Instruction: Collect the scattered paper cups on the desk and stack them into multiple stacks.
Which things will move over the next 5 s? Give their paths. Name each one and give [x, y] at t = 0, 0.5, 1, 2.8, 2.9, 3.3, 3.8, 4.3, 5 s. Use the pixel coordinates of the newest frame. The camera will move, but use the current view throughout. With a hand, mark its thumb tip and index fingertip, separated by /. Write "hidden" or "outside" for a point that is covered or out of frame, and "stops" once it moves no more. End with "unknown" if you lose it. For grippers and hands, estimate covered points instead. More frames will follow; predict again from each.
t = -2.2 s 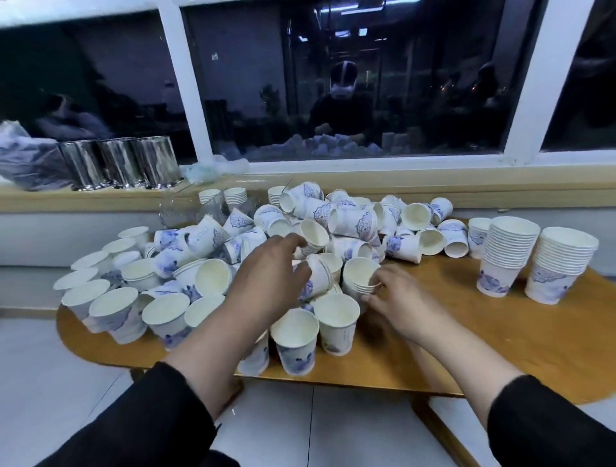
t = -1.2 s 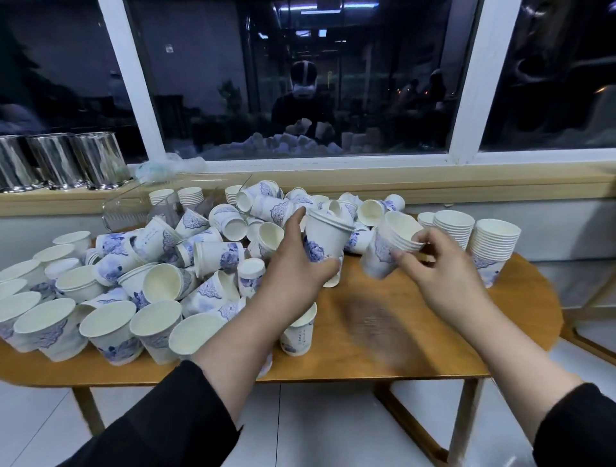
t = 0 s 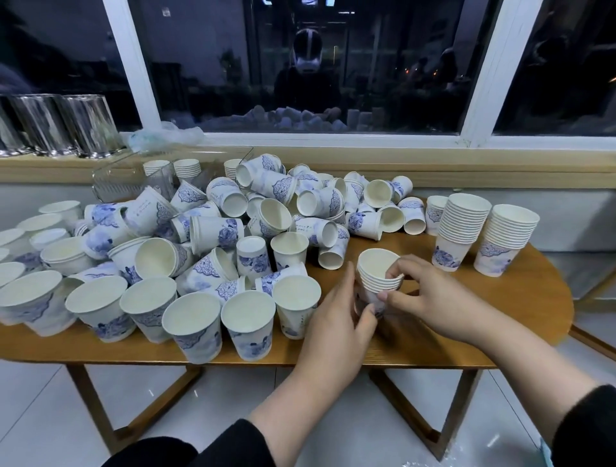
stack of blue-patterned paper cups: [378, 279] [378, 288] [384, 295] hidden [384, 284] [359, 271] [348, 260] [337, 255] [337, 254]
white paper cup with blue print: [295, 305] [303, 306] [395, 242] hidden hidden hidden hidden hidden hidden
white paper cup with blue print: [279, 278] hidden hidden [286, 265] [321, 216] [359, 243] hidden hidden hidden
left hand: [377, 306]/[355, 259] [316, 308]/[311, 298] [393, 236]/[380, 243] unknown
right hand: [380, 295]/[386, 285] [368, 303]/[388, 245] [368, 301]/[402, 230] [309, 250]/[308, 236] [345, 208]/[343, 185] [373, 246]/[362, 236] [376, 231]/[365, 226] [345, 201]/[350, 192] [336, 189]/[339, 193]

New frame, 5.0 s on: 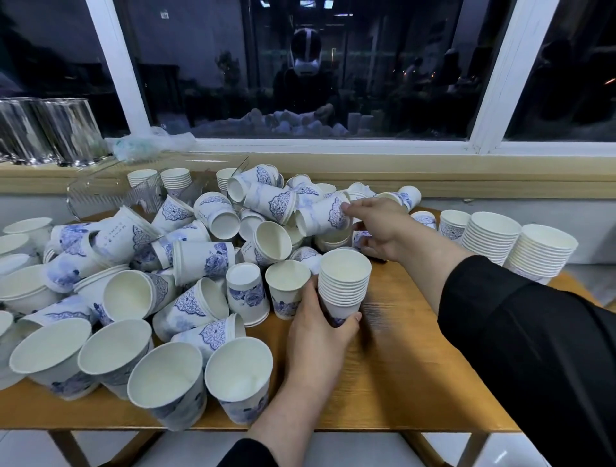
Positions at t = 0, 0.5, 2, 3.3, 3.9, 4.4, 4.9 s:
stack of blue-patterned paper cups: [344, 285] [343, 288] [345, 279] [356, 282] [325, 280] [323, 280] [341, 284]
white paper cup with blue print: [322, 215] [358, 231] hidden hidden hidden hidden hidden
white paper cup with blue print: hidden hidden [439, 308] [394, 203] [325, 250] hidden hidden
nested blue-flowered paper cups: [306, 259] [306, 259] [306, 259] [306, 259] [335, 264] [351, 267] [398, 204]
left hand: [358, 314]/[322, 271] [361, 311]/[324, 275] [360, 316]/[323, 276] [367, 320]/[333, 278] [340, 313]/[303, 279] [340, 312]/[303, 278] [356, 319]/[320, 276]
right hand: [341, 207]/[345, 211] [375, 214]/[374, 222] [392, 228]/[373, 216] [419, 195]/[410, 203] [376, 264]/[377, 262] [338, 272]/[352, 254] [408, 207]/[425, 160]

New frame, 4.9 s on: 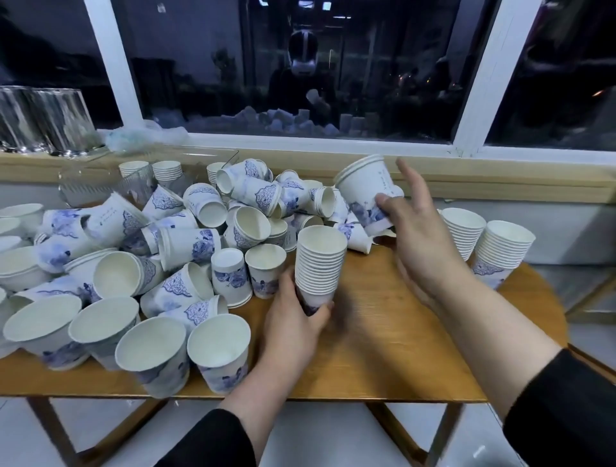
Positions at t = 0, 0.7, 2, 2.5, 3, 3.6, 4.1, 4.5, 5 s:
stack of blue-patterned paper cups: [319, 269] [320, 265] [471, 272] [462, 269] stops
nested blue-flowered paper cups: [369, 195] [324, 238] hidden hidden hidden hidden hidden hidden hidden
blue-flowered paper cup: [220, 352] [220, 352] [220, 352] [220, 352] [226, 358] [294, 306] [288, 314] [271, 321] [276, 318]
blue-flowered paper cup: [154, 356] [154, 356] [154, 356] [154, 356] [154, 356] [154, 356] [154, 356] [153, 343] [199, 328]
left hand: [332, 302]/[300, 263] [332, 303]/[302, 264] [441, 308]/[444, 257] [392, 278]/[391, 261] [230, 337]/[216, 336] [278, 328]/[285, 289] [209, 348]/[202, 335] [185, 355]/[188, 333] [228, 338]/[225, 313]
right hand: [375, 197]/[393, 156] [324, 253]/[343, 207] [456, 301]/[476, 273] [408, 318]/[415, 335] [239, 378]/[256, 304] [276, 330]/[299, 271] [277, 333]/[299, 277] [268, 337]/[289, 278] [294, 315]/[327, 273]

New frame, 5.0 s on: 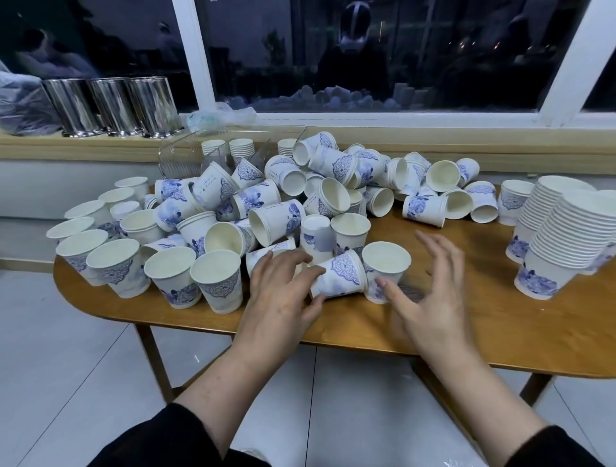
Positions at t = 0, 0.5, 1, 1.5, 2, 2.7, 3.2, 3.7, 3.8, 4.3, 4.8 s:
blue-flowered paper cup: [384, 271] [384, 271] [384, 271] [384, 271] [363, 259] [344, 259] [339, 257] [338, 247] [338, 245] [339, 243] [339, 230]
blue-flowered paper cup: [289, 284] [290, 275] [290, 273] [282, 273] stops
nested blue-patterned paper cups: [338, 274] [338, 274] [342, 282] [413, 228] [365, 250] [348, 250] hidden hidden hidden hidden hidden
white paper cup with blue print: [350, 233] [350, 233] [350, 233] [350, 233] [350, 233] [377, 207] [354, 213] [352, 245] [352, 245] [351, 245] hidden
nested blue-patterned paper cups: [329, 197] [329, 197] [329, 197] [329, 197] [329, 197] [329, 197] [329, 197] [329, 197] [328, 199] [364, 181] [350, 232]
left hand: [317, 293]/[315, 270] [311, 296]/[307, 267] [319, 286]/[308, 256] [407, 293]/[362, 235] [394, 285]/[358, 238] [376, 284]/[341, 236] [373, 283]/[340, 236] [371, 278]/[342, 236] [371, 277]/[341, 235] [373, 275]/[343, 234] [370, 262]/[340, 224]
right hand: [382, 274]/[415, 237] [358, 291]/[365, 269] [367, 287]/[367, 289] [442, 236]/[440, 234] [409, 224]/[392, 216] [405, 214]/[399, 213] [377, 216]/[377, 226] [355, 210]/[342, 200] [346, 218]/[337, 208] [395, 177]/[387, 176] [385, 181]/[382, 183]

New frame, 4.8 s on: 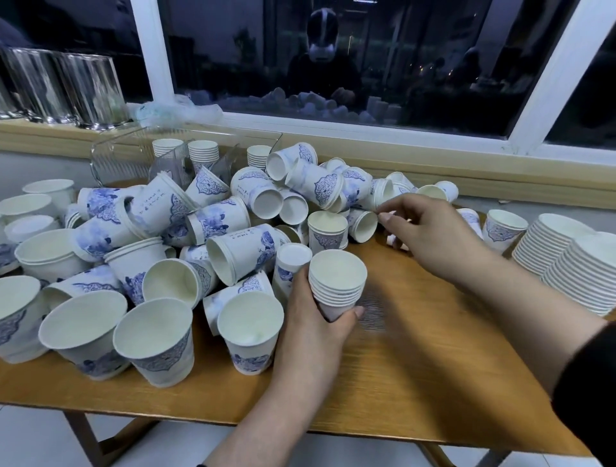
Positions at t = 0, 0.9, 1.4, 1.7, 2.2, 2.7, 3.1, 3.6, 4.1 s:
blue-flowered paper cup: [337, 289] [331, 278] [352, 289] [373, 287] [360, 269] [373, 269] [374, 259] [366, 249] [368, 257]
white paper cup with blue print: [315, 184] [345, 130] [381, 250] [377, 266] [358, 251] [374, 251] hidden hidden hidden
blue-flowered paper cup: [410, 237] [410, 237] [410, 237] [410, 237] [414, 236] [439, 184] [373, 239] [367, 232] hidden
nested blue-patterned paper cups: [430, 201] [430, 201] [430, 201] [430, 201] [430, 201] [430, 201] [430, 201] [431, 199] [400, 190]
left hand: [362, 310]/[326, 262] [355, 304]/[327, 259] [367, 311]/[347, 259] [378, 314]/[361, 255] [375, 297]/[342, 245] [382, 299]/[362, 246] [383, 294]/[360, 244] [380, 286]/[360, 241] [380, 290]/[355, 238]
right hand: [382, 213]/[377, 214] [339, 161]/[362, 126] [372, 265]/[371, 207] [376, 276]/[366, 238] [423, 245]/[430, 237] [470, 184]/[461, 181] [444, 205]/[427, 205] [442, 206]/[438, 204] [435, 157]/[414, 170]

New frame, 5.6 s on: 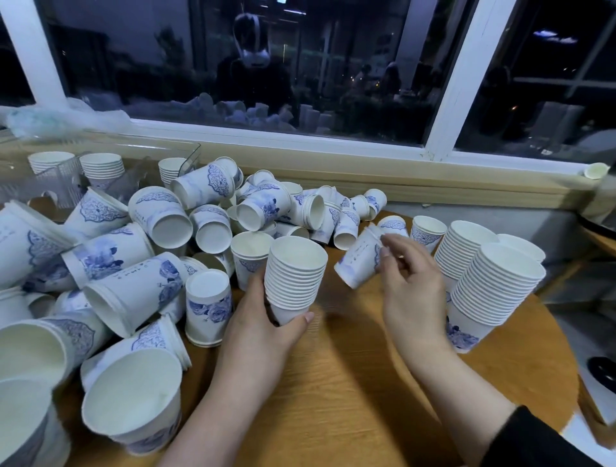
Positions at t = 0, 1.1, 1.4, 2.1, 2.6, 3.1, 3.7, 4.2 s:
blue-flowered paper cup: [294, 283] [336, 278] [364, 270] [379, 238] [372, 235] [366, 235] [367, 228] [363, 227]
white paper cup with blue print: [362, 256] [344, 243] [367, 242] [378, 222] [372, 217] hidden hidden hidden
white paper cup with blue print: [426, 234] [426, 234] [427, 234] [429, 234] [430, 187] [390, 184] [371, 205] hidden
white paper cup with blue print: [393, 227] [393, 227] [393, 227] [393, 227] [393, 227] [393, 227] [409, 237] [380, 148]
left hand: [312, 316]/[288, 266] [351, 323]/[331, 264] [375, 310]/[352, 258] [390, 267]/[371, 233] [383, 265]/[363, 226] [376, 260]/[359, 227] [378, 257]/[356, 224] [374, 255]/[352, 222]
right hand: [387, 250]/[380, 237] [355, 261]/[335, 256] [457, 195]/[441, 200] [432, 222]/[421, 212] [440, 174]/[434, 177] [388, 169]/[385, 174] [405, 228]/[400, 224] [392, 138]/[395, 143]

